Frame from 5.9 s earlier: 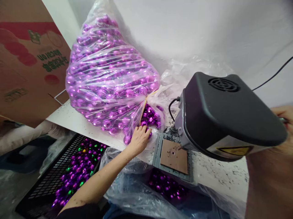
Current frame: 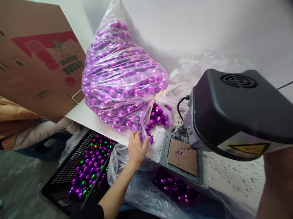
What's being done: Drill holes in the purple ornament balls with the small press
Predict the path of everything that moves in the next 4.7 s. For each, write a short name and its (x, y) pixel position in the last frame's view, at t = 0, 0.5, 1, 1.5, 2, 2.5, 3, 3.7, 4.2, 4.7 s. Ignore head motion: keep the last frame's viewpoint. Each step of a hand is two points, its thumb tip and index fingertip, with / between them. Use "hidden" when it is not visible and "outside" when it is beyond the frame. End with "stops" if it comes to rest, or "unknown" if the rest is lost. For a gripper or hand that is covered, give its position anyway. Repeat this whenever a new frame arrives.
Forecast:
purple faceted ornament ball: (150, 139) (150, 139) (156, 140) (165, 148) (171, 147) (182, 151) (186, 153) stops
red-handled press lever: hidden hidden hidden outside outside outside outside outside (290, 178) (264, 199)
left hand: (147, 136)/(143, 132) (142, 139)/(140, 130) (157, 144)/(157, 134) (162, 140)/(169, 142) (175, 149)/(173, 140) (184, 155)/(183, 144) (189, 158)/(192, 150) (192, 158)/(189, 148) (192, 159)/(188, 148) (193, 158)/(190, 151)

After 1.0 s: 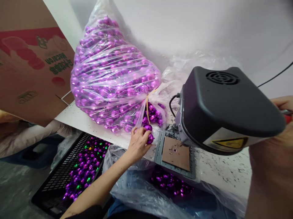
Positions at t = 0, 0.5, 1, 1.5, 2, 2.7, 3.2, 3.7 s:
purple faceted ornament ball: (149, 139) (158, 146) (164, 145) (174, 148) (178, 150) stops
red-handled press lever: hidden (287, 114) (288, 114) (288, 114) (288, 112) outside (266, 167) (245, 188)
left hand: (150, 143)/(150, 133) (154, 139)/(162, 140) (168, 146)/(166, 138) (176, 152)/(176, 141) (182, 154)/(184, 146) (184, 154)/(181, 144) (184, 155)/(180, 144) (185, 154)/(182, 147)

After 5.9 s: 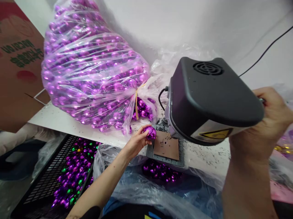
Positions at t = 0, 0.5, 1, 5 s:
purple faceted ornament ball: (150, 133) (161, 139) (168, 143) hidden
red-handled press lever: (261, 102) (258, 106) (260, 106) (255, 107)
large clear bag of purple balls: (94, 72) (94, 72) (94, 72) (95, 78)
left hand: (150, 132)/(152, 126) (164, 142)/(161, 132) (172, 147)/(170, 139) (137, 104)/(133, 92)
right hand: (238, 95)/(234, 104) (236, 95)/(234, 106) (235, 95)/(235, 106) (236, 95)/(227, 103)

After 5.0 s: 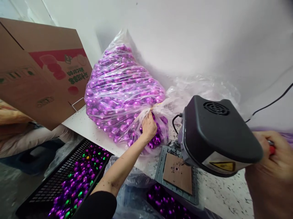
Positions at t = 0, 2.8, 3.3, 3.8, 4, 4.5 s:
purple faceted ornament ball: hidden hidden hidden (179, 161) (179, 161) (216, 189)
red-handled press lever: (271, 148) hidden hidden (276, 147) (277, 148) (273, 147)
left hand: (152, 122)/(150, 110) (157, 111)/(156, 100) (154, 124)/(155, 115) (165, 153)/(168, 146) (158, 156)/(163, 153) (160, 174)/(165, 170)

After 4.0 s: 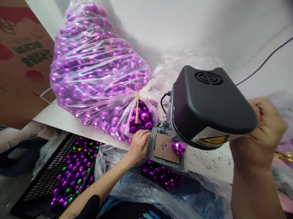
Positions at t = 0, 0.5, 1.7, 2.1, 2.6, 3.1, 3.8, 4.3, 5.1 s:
purple faceted ornament ball: (179, 148) (199, 156) (169, 169) (161, 169) (158, 171) (155, 173) (158, 174) (150, 169) (159, 161)
left hand: (149, 138)/(153, 134) (151, 154)/(156, 149) (130, 107)/(135, 102) (126, 100)/(132, 99) (124, 101)/(129, 101) (124, 104)/(130, 102) (119, 115)/(124, 116) (124, 116)/(122, 115) (135, 129)/(137, 126)
right hand: (241, 99)/(232, 105) (198, 157)/(198, 149) (167, 174)/(168, 161) (158, 172)/(158, 161) (154, 175)/(153, 164) (153, 178)/(152, 166) (156, 177)/(155, 165) (148, 174)/(146, 162) (158, 167)/(161, 151)

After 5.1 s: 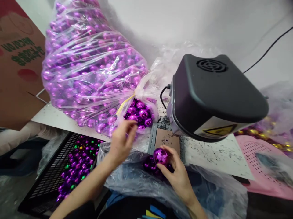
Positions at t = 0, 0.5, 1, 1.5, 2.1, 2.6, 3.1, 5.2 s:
purple faceted ornament ball: (161, 156) (158, 144) (163, 138) (170, 141) (170, 139) (170, 140) (169, 141) hidden
red-handled press lever: (266, 99) (266, 99) (266, 99) (266, 99) (259, 94) (269, 111) (249, 161) (260, 104)
left hand: (135, 126)/(137, 122) (160, 145)/(159, 135) (165, 140)/(163, 132) (171, 146)/(173, 135) (176, 144)/(172, 134) (174, 146)/(175, 135) (175, 145)/(172, 138) (161, 183)/(161, 163)
right hand: (159, 162)/(162, 147) (168, 160)/(171, 146) (189, 155)/(187, 151) (203, 149)/(201, 144) (264, 88)/(239, 94) (241, 101)/(238, 106) (228, 143)/(225, 158) (236, 95)/(233, 97)

